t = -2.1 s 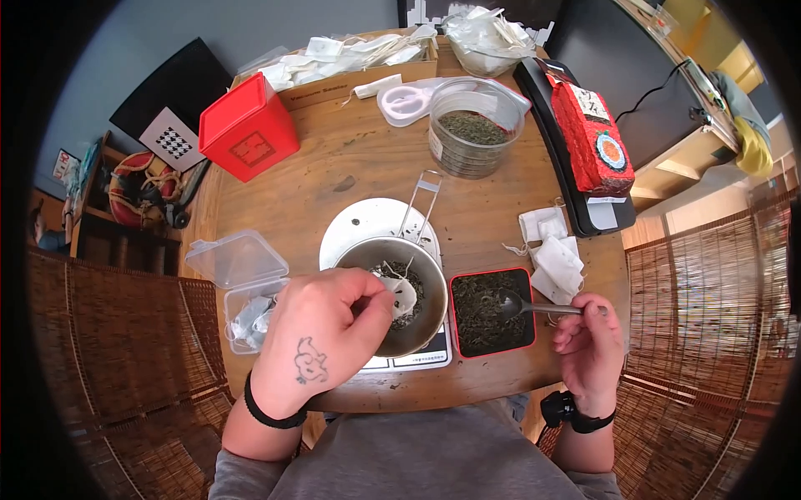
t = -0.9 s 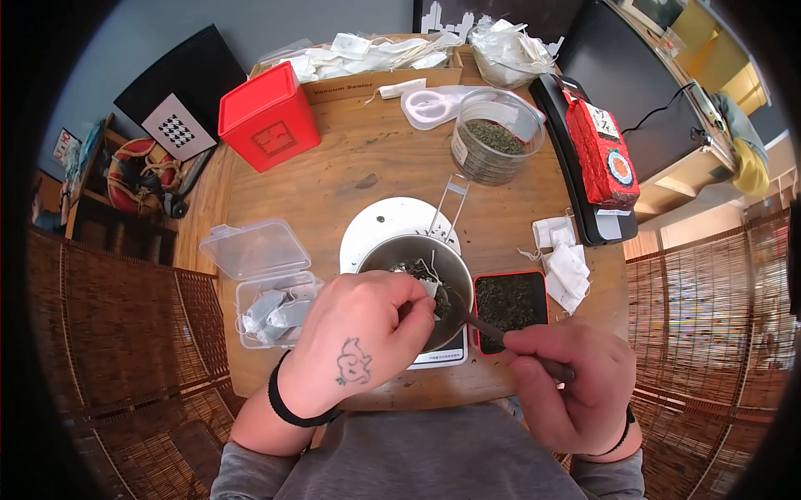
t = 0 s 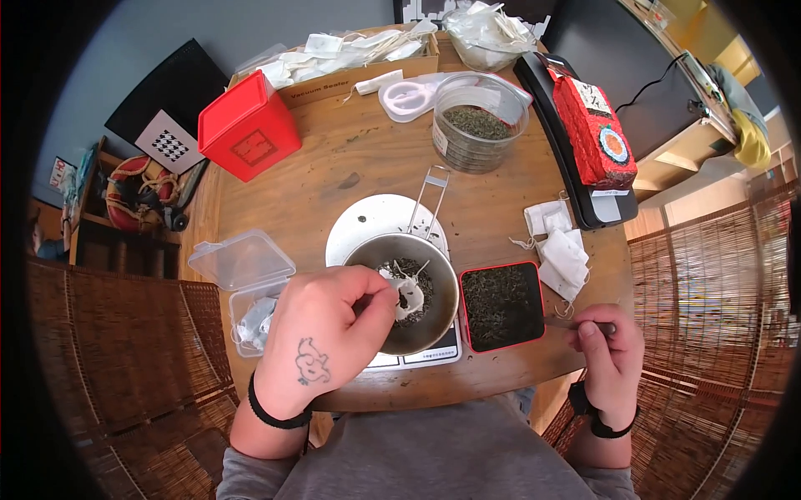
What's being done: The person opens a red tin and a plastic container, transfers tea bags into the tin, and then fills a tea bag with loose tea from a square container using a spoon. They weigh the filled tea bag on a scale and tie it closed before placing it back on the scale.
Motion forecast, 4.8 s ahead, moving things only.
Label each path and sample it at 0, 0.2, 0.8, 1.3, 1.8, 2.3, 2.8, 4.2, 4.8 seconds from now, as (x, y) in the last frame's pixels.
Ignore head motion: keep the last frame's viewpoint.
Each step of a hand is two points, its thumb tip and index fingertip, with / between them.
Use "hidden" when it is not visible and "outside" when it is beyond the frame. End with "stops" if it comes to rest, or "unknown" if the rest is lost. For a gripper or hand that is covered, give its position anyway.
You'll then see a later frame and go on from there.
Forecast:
metal spoon: (553, 321) (544, 315) (551, 308) (499, 304) (466, 318) (468, 332) (469, 350) (547, 301) (500, 297)
right hand: (583, 326)/(578, 317) (579, 312)/(570, 303) (618, 300)/(603, 294) (559, 304)/(545, 289) (488, 333)/(489, 316) (499, 352)/(500, 339) (507, 376)/(505, 365) (610, 292)/(595, 286) (554, 292)/(539, 281)

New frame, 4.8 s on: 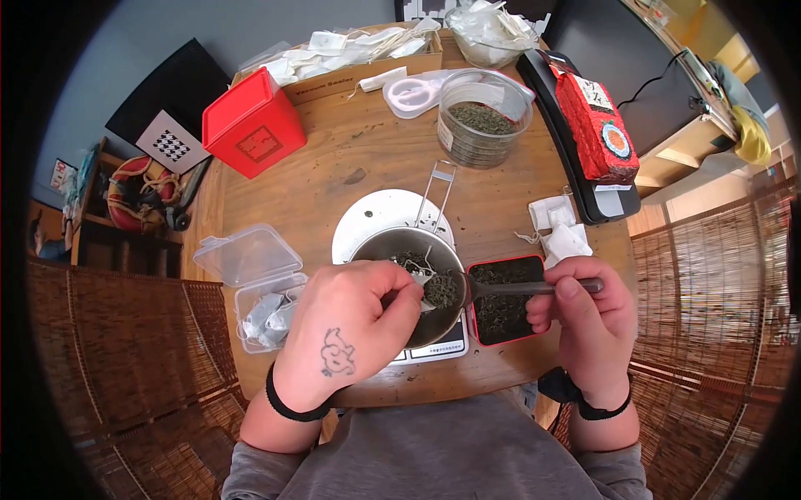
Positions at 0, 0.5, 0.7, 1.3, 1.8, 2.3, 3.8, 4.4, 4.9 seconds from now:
metal spoon: (508, 289) (466, 314) (480, 319) (552, 297) (546, 301) (535, 293) (562, 303) (541, 310) (551, 305)
white drawstring tea bag: (423, 291) (417, 293) (416, 293) (406, 292) (422, 292) (434, 293) (399, 288) (414, 288) (426, 288)
left hand: (411, 290)/(406, 295) (405, 290)/(399, 297) (394, 290)/(391, 297) (386, 289)/(378, 296) (403, 288)/(398, 293) (413, 289)/(409, 294) (377, 287)/(374, 296) (394, 284)/(388, 289) (407, 285)/(400, 288)
right hand: (561, 283)/(546, 272) (483, 330)/(484, 310) (512, 339)/(517, 320) (576, 304)/(568, 289) (592, 291)/(578, 288) (601, 282)/(584, 276) (595, 317)/(592, 301) (572, 308)/(561, 300) (595, 290)/(582, 288)

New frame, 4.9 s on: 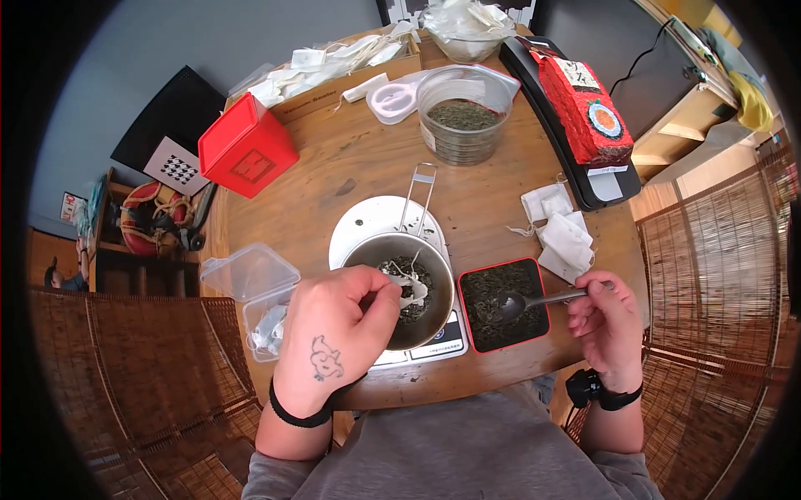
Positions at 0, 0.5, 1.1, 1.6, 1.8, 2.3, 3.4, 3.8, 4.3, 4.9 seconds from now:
metal spoon: (548, 299) (499, 288) (460, 302) (490, 311) (538, 313) (542, 314) (492, 291) (485, 285) (469, 305) (465, 311)
white drawstring tea bag: (411, 291) (408, 293) (401, 293) (387, 292) (378, 293) (401, 289) (402, 293) stops
left hand: (390, 290)/(386, 293) (399, 294)/(393, 296) (392, 296)/(386, 297) (366, 293)/(363, 299) (356, 290)/(355, 297) (379, 285)/(376, 291) (391, 291)/(387, 294) (394, 293)/(388, 294) (392, 293)/(387, 296) (388, 299)/(384, 302)
right hand: (594, 281)/(580, 280) (559, 271)/(541, 264) (494, 311)/(488, 293) (528, 338)/(524, 329) (585, 316)/(575, 312) (577, 303)/(566, 300) (550, 277)/(532, 267) (539, 278)/(523, 266) (507, 313)/(499, 297) (502, 320)/(495, 305)

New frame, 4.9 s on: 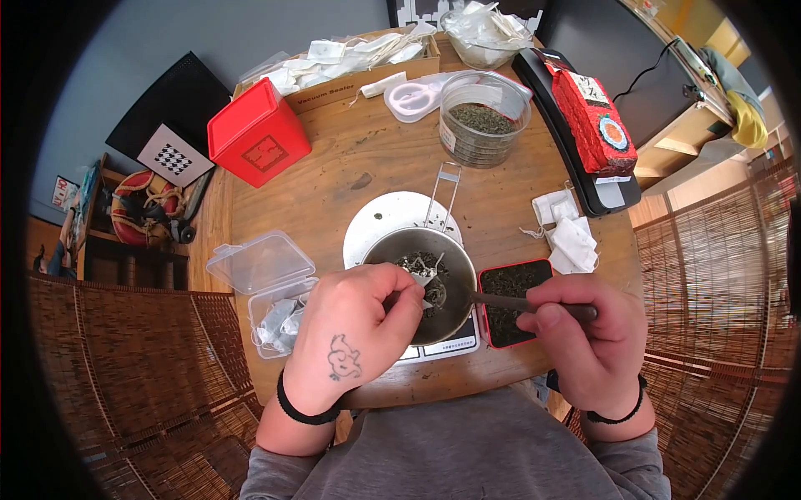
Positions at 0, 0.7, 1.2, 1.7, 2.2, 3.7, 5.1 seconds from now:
metal spoon: (503, 301) (516, 303) (516, 320) (492, 311) (561, 298) (516, 292) (516, 339)
left hand: (417, 292)/(411, 295) (414, 288)/(408, 295) (407, 286)/(403, 291) (414, 289)/(406, 290) (392, 283)/(388, 288) (414, 290)/(406, 292) (411, 294)/(403, 296)
right hand: (537, 310)/(532, 295) (543, 319)/(544, 300) (549, 325)/(550, 313) (522, 330)/(520, 314) (615, 305)/(608, 298) (573, 284)/(556, 272) (547, 386)/(554, 371)

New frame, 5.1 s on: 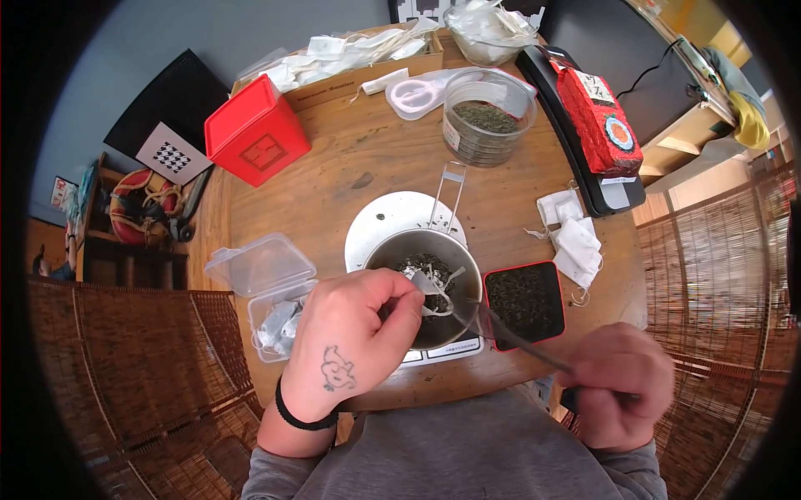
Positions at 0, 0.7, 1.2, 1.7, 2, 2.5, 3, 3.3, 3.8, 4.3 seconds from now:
metal spoon: (523, 346) (570, 320) (552, 312) hidden hidden hidden hidden hidden hidden hidden
white drawstring tea bag: (432, 295) (424, 291) (414, 294) (421, 320) (412, 320) (425, 290) (429, 298) (426, 305) stops
left hand: (415, 299)/(407, 300) (404, 293)/(402, 298) (398, 282)/(398, 286) (398, 308)/(405, 309) (390, 315)/(398, 314) (400, 297)/(399, 303) stops
right hand: (554, 393)/(561, 379) (604, 324)/(606, 311) (592, 323)/(591, 297) (521, 365)/(519, 349) (434, 328)/(450, 323) (455, 286)/(456, 280) (453, 287)/(455, 281) (449, 298)/(452, 294) (449, 298)/(451, 282) (466, 285)/(456, 268)

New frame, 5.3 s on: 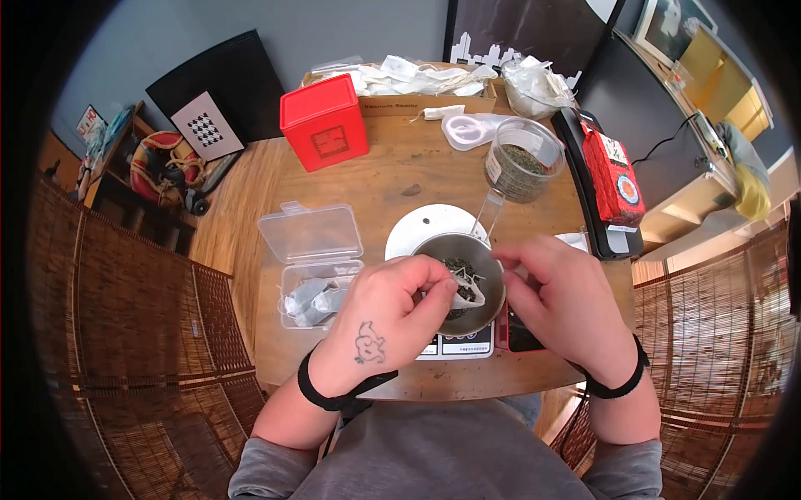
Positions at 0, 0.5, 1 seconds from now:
white drawstring tea bag: (467, 294) (465, 298) (496, 293)
left hand: (451, 287)/(446, 289) (443, 295)/(445, 288) (466, 293)/(466, 285)
right hand: (505, 278)/(504, 272) (492, 286)/(492, 281) (526, 282)/(523, 285)

